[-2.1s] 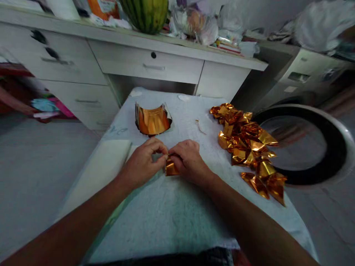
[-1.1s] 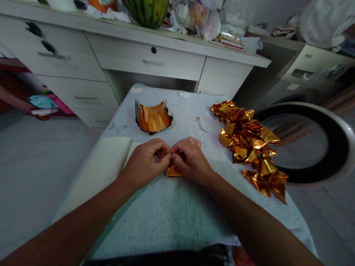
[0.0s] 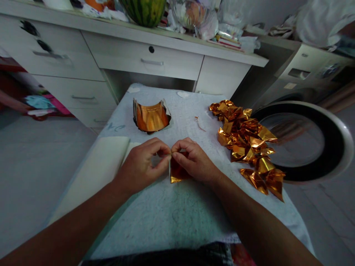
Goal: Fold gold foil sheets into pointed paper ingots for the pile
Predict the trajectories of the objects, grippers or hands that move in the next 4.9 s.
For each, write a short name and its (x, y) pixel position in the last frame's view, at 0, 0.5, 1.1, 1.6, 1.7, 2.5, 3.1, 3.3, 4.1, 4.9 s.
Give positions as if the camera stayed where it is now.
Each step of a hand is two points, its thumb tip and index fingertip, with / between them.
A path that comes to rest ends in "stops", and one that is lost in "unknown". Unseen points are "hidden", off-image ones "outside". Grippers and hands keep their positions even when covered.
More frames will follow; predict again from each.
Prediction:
gold foil sheet: (177, 171) (175, 167) (175, 169) (176, 167) (176, 167) (178, 161) (163, 165) (163, 167) (169, 154) (173, 157)
left hand: (168, 156)/(170, 158) (168, 156)/(167, 161) (168, 156)/(170, 162) (168, 158)/(169, 153) (168, 158)/(169, 154) (172, 164)/(168, 166) (169, 149)/(165, 146) (172, 154)/(168, 150) (178, 170)/(177, 155) (174, 163)/(174, 164)
right hand: (173, 154)/(173, 159) (172, 156)/(170, 157) (173, 155)/(171, 160) (175, 152)/(173, 157) (174, 152)/(173, 158) (179, 146)/(176, 150) (174, 153)/(179, 153) (176, 159)/(177, 149) (180, 157)/(181, 157) (182, 162)/(179, 165)

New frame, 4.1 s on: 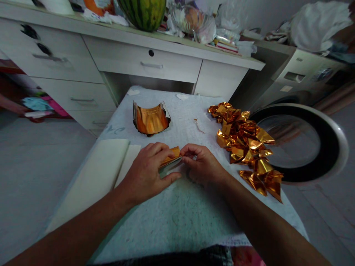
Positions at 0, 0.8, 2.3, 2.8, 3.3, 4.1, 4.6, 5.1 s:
gold foil sheet: (169, 157) (173, 159) (176, 160) (177, 161) (176, 161) (174, 159) stops
left hand: (178, 172)/(177, 157) (174, 165)/(174, 167) (177, 165)/(176, 171) (179, 168)/(177, 172) (176, 164)/(175, 167) (176, 164)/(176, 169) (176, 167)/(178, 169) (177, 168)/(179, 168)
right hand: (180, 159)/(180, 160) (182, 164)/(179, 167) (181, 166)/(180, 166) (181, 165)/(181, 166) (183, 164)/(181, 162) (181, 165)/(180, 168) (183, 166)/(182, 161) (182, 164)/(183, 167)

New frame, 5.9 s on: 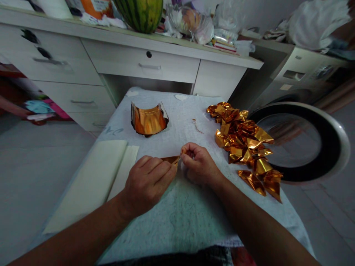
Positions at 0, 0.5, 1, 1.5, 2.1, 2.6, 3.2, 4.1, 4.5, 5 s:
gold foil sheet: (170, 160) (171, 163) (163, 162) (173, 170) (169, 171) (161, 168) (163, 169) (169, 152) (167, 161) (167, 161)
short gold foil sliver: (180, 157) (192, 142) (197, 135) stops
left hand: (173, 170)/(176, 170) (174, 173)/(176, 173) (177, 177)/(176, 179) (170, 172)/(177, 162) (167, 179)/(168, 159) (153, 167)/(154, 167) (151, 165)/(160, 154) (160, 163)/(165, 157) (158, 172)/(158, 177) (159, 168)/(159, 175)
right hand: (182, 157)/(182, 157) (189, 145)/(191, 146) (196, 141)/(199, 131) (188, 152)/(178, 148) (175, 170)/(172, 161) (160, 178)/(161, 158) (173, 164)/(173, 157) (185, 159)/(178, 159) (180, 171)/(178, 173) (178, 165)/(178, 168)

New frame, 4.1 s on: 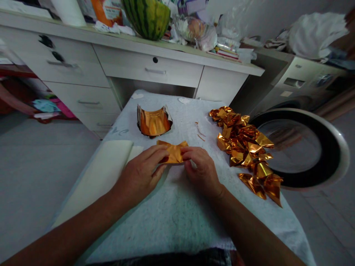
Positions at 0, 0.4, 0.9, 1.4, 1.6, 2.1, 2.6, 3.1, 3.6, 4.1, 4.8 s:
gold foil sheet: (172, 154) (170, 163) (170, 162) (169, 163) (169, 163) (170, 163) (170, 163) (170, 163) (166, 163) stops
left hand: (164, 163)/(169, 158) (161, 173)/(161, 177) (162, 169)/(162, 176) (161, 169)/(157, 175) (160, 168)/(158, 174) (160, 167)/(156, 173) (158, 169)/(155, 173) (159, 169)/(156, 172) (159, 168)/(155, 172) (152, 170)/(156, 172) (150, 195)/(163, 178)
right hand: (187, 160)/(181, 160) (182, 173)/(180, 174) (181, 167)/(181, 169) (181, 164)/(183, 167) (181, 165)/(183, 167) (181, 164)/(185, 167) (183, 163)/(188, 167) (183, 162)/(179, 163) (167, 170)/(174, 170) (167, 169)/(173, 167) (166, 168)/(173, 167)

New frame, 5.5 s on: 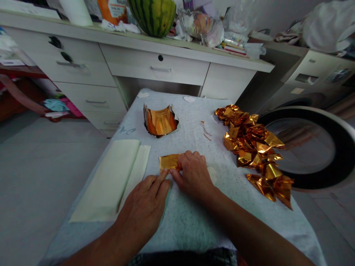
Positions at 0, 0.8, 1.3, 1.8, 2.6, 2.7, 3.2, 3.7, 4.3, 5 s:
gold foil sheet: (172, 162) (176, 162) (177, 162) stops
thin curled foil scrap: (204, 129) (204, 129) (204, 129) (204, 129) (204, 129) (203, 123) (202, 123) (201, 118) stops
short gold foil sliver: (207, 137) (207, 137) (207, 137) (206, 135) hidden hidden hidden (205, 122) stops
left hand: (159, 192)/(168, 182) (162, 183)/(170, 176) (168, 175)/(169, 185) (172, 170)/(174, 175) (175, 171)/(176, 172) (175, 171)/(176, 173) (175, 172)/(176, 173) (174, 171)/(176, 173) (174, 171)/(176, 173) (171, 169)/(173, 172)
right hand: (170, 169)/(179, 165) (186, 165)/(190, 143) (203, 159)/(198, 146) (204, 148)/(203, 139) (208, 132)/(206, 135) (210, 128)/(208, 129) (207, 126)/(206, 127) (211, 120)/(206, 122) (209, 142)/(208, 148) (216, 144)/(212, 144)

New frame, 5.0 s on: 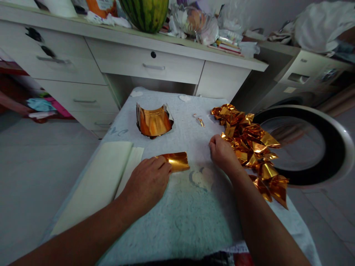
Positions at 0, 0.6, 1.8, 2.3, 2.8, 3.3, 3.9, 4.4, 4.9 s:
gold foil sheet: (174, 162) (174, 162) (172, 163) (173, 160) (174, 165) (174, 168) (178, 169) (179, 163) (181, 159)
left hand: (166, 171)/(168, 175) (165, 168)/(171, 166) (164, 173)/(164, 175) (166, 169)/(163, 171) (172, 167)/(167, 171) (173, 169)/(170, 175) (168, 160)/(169, 168) (168, 157)/(170, 162) (162, 150)/(169, 161)
right hand: (212, 144)/(209, 144) (182, 164)/(185, 167) (181, 167)/(181, 167) (185, 167)/(183, 168) (176, 167)/(174, 169) (174, 171)/(175, 174) (190, 161)/(191, 168) (197, 153)/(189, 149) (192, 152)/(194, 151)

